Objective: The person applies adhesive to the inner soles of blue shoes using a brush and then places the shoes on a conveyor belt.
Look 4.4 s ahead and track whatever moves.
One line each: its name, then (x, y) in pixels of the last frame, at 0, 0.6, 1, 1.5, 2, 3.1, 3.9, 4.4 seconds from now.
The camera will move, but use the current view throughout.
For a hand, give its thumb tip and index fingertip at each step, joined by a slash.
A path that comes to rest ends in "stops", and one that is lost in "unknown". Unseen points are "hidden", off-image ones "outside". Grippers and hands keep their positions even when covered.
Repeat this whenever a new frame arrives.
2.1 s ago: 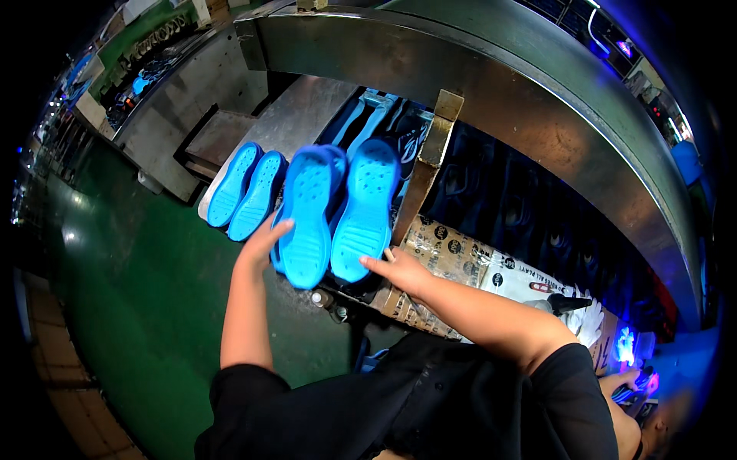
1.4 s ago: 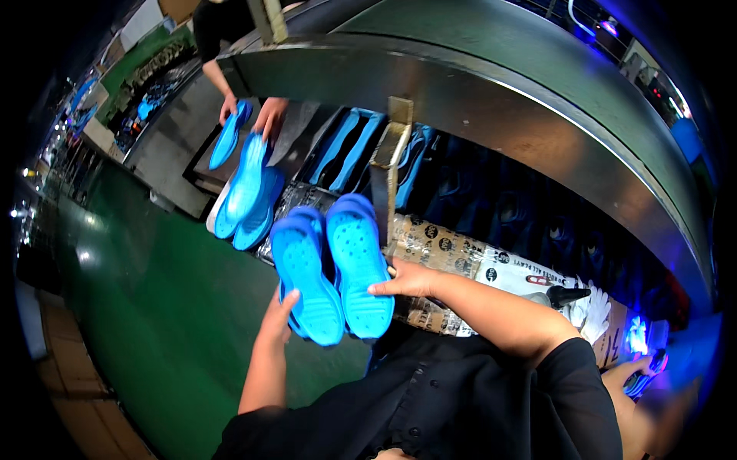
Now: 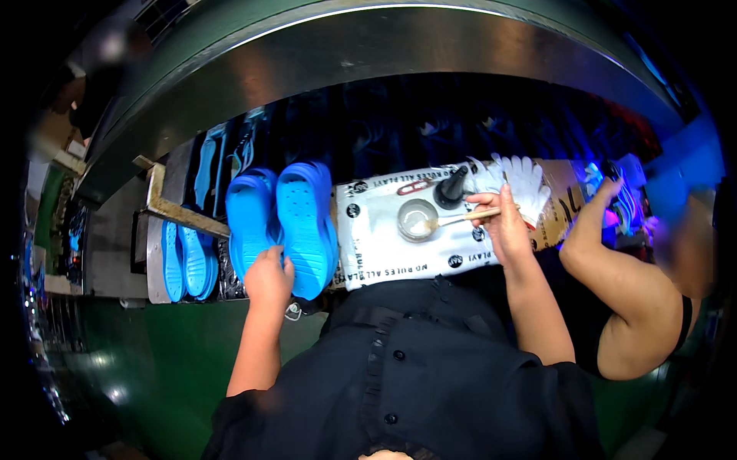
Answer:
wooden-handled glue brush: (463, 217) (443, 218) (455, 217) (450, 254) (446, 254) (450, 255) (531, 255) (537, 256)
blue shoe sole: (304, 230) (302, 248) (299, 218) (317, 163) (323, 166) (312, 181) (560, 182) hidden
left hand: (285, 260)/(279, 249) (281, 278)/(289, 259) (328, 270)/(320, 244) (370, 240)/(351, 215) (367, 246)/(349, 215) (370, 248)/(361, 228) (478, 268)/(478, 212) (620, 108)/(586, 62)
right hand: (506, 184)/(468, 202) (432, 210)/(434, 217) (449, 205)/(446, 215) (453, 244)/(446, 250) (441, 247)/(441, 254) (443, 246)/(448, 255) (521, 237)/(520, 252) (545, 242)/(536, 252)

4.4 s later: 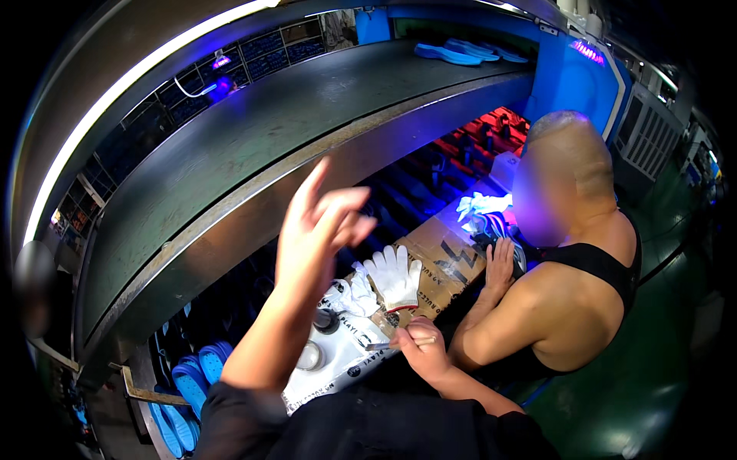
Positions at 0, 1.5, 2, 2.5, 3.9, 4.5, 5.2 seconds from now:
wooden-handled glue brush: (397, 344) (311, 365) (299, 399) (302, 393) (335, 383) (416, 347) (348, 362)
blue shoe sole: (190, 385) (202, 393) (217, 354) (232, 346) (189, 341) (443, 56) (443, 56)
left hand: (347, 202)/(324, 167) (243, 417)/(231, 399) (267, 399)/(239, 380) (268, 400)/(233, 377) (242, 392)/(217, 370) (388, 122)/(415, 130) (232, 417)/(216, 406)
right hand: (398, 329)/(397, 340) (312, 343)/(312, 361) (289, 395)/(298, 397) (293, 392)/(301, 393) (328, 374)/(333, 380) (411, 334)/(409, 345) (346, 347)/(349, 358)

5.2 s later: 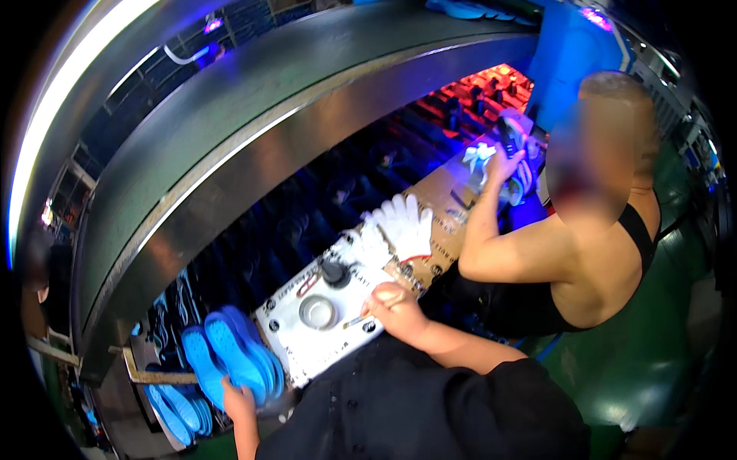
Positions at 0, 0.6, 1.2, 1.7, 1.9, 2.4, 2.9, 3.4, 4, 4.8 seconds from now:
wooden-handled glue brush: (368, 315) (332, 304) (341, 296) (333, 330) (324, 342) (321, 343) (326, 343) (329, 344) (355, 329) (435, 299)
blue shoe sole: (236, 356) (238, 363) (223, 351) (217, 317) (224, 309) (227, 307) (225, 309) (229, 329) (182, 321) (483, 4)
left hand: (241, 389)/(224, 378) (242, 391)/(250, 381) (263, 377)/(255, 360) (279, 348)/(259, 334) (286, 349)/(263, 334) (286, 351)/(256, 326) (288, 350)/(265, 333) (287, 353)/(273, 342) (261, 348)/(238, 328) (327, 178)/(334, 169)
right hand: (366, 298)/(369, 311) (318, 306)/(327, 306) (332, 285)/(338, 295) (329, 315)/(332, 326) (314, 337)/(321, 340) (311, 336)/(320, 340) (315, 341)/(322, 343) (311, 345)/(327, 344) (347, 321)/(353, 328) (428, 287)/(428, 298)

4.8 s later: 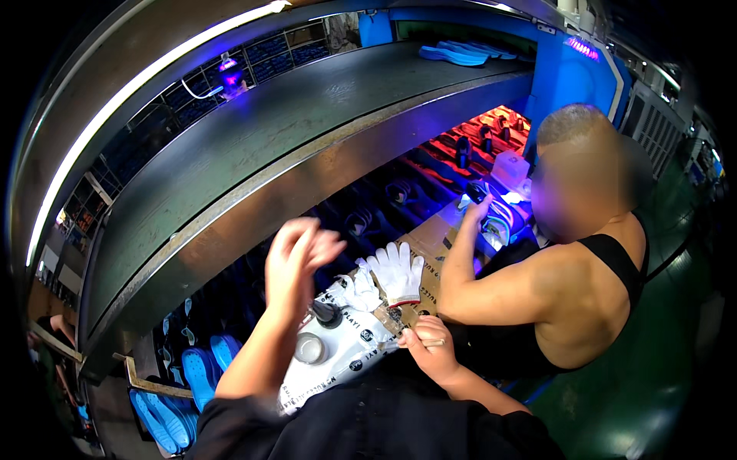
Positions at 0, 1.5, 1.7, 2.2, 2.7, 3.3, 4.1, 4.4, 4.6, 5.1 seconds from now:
wooden-handled glue brush: (412, 343) (316, 377) (313, 382) (315, 376) (307, 380) (309, 382) (358, 360) (414, 349) (426, 343) (407, 344)
blue shoe sole: (200, 377) (224, 356) (218, 350) (207, 346) (204, 351) (195, 356) (206, 338) (393, 202) (465, 55) (465, 55)
left hand: (308, 233)/(316, 224) (274, 384)/(263, 371) (274, 380)/(261, 364) (270, 378)/(257, 365) (264, 378)/(250, 363) (265, 378)/(248, 365) (242, 385)/(228, 354) (366, 238)/(376, 211) (424, 74)/(425, 84) (254, 363)/(245, 349)
right hand: (406, 331)/(406, 341) (307, 365)/(316, 376) (302, 374)/(312, 381) (304, 368)/(314, 375) (298, 375)/(307, 378) (297, 376)/(308, 381) (351, 349)/(353, 359) (409, 334)/(405, 347) (428, 328)/(421, 341) (403, 332)/(402, 343)

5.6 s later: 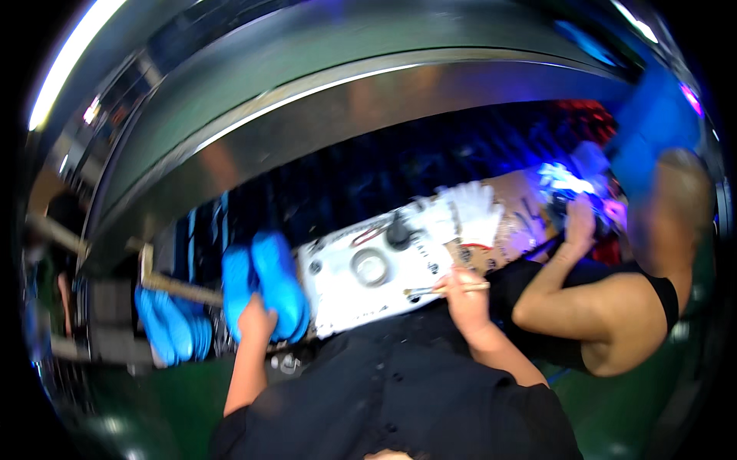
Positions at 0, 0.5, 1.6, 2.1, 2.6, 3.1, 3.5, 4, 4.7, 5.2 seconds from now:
wooden-handled glue brush: (447, 289) (435, 280) (390, 307) (396, 308) (397, 306) (437, 299) (497, 295) (502, 294) (420, 262) (400, 258)
blue shoe sole: (280, 282) (289, 272) (270, 230) (260, 237) (248, 272) (229, 244) (540, 156) (598, 41) hidden hidden
blue shoe sole: (237, 287) (237, 287) (237, 287) (237, 287) (237, 287) (237, 287) (237, 287) (237, 287) (244, 298) (262, 303)
left hand: (269, 311)/(258, 301) (282, 299)/(290, 294) (328, 299)/(312, 278) (333, 299)/(317, 282) (335, 298)/(319, 282) (320, 290)/(304, 265) (525, 199)/(523, 180) (395, 187)/(392, 173) (234, 318)/(239, 312) (262, 331)/(272, 321)
right hand: (447, 274)/(439, 288) (441, 256)/(430, 277) (377, 301)/(388, 305) (385, 306)/(393, 307) (390, 303)/(393, 306) (433, 287)/(433, 298) (496, 279)/(491, 291) (504, 277)/(496, 289) (415, 251)/(416, 261) (388, 252)/(393, 258)

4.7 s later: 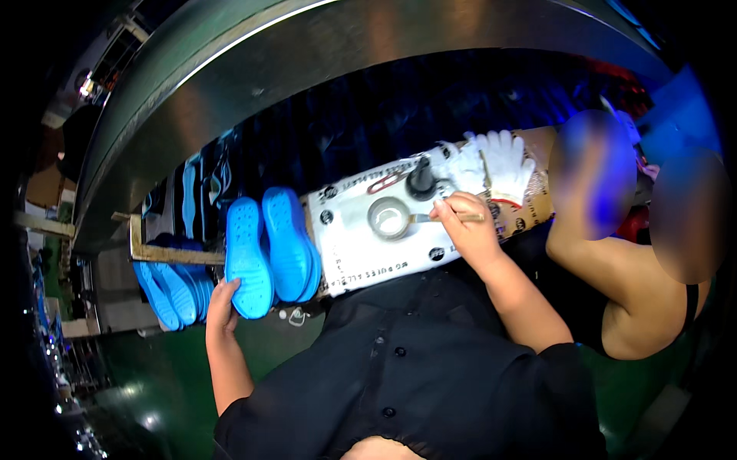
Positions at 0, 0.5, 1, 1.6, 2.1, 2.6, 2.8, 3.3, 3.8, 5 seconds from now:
wooden-handled glue brush: (444, 217) (421, 212) (436, 210) (413, 264) (411, 264) (404, 268) (411, 264) (450, 271) (461, 256) (492, 245)
blue shoe sole: (248, 258) (267, 263) (262, 247) (290, 190) (306, 189) (302, 193) (317, 192) (361, 210) (238, 185) hidden
left hand: (237, 280)/(243, 272) (268, 294)/(278, 281) (287, 277)/(283, 264) (340, 258)/(323, 237) (342, 264)/(326, 245) (342, 264)/(327, 249) (345, 263)/(326, 244) (346, 262)/(342, 246) (322, 254)/(295, 220) (278, 242)/(265, 220)
right hand: (439, 205)/(439, 216) (408, 205)/(414, 211) (428, 194)/(426, 208) (403, 257)/(407, 260) (397, 254)/(409, 261) (388, 265)/(401, 265) (393, 263)/(405, 263) (388, 254)/(401, 261) (448, 237)/(448, 252) (495, 227)/(488, 241)

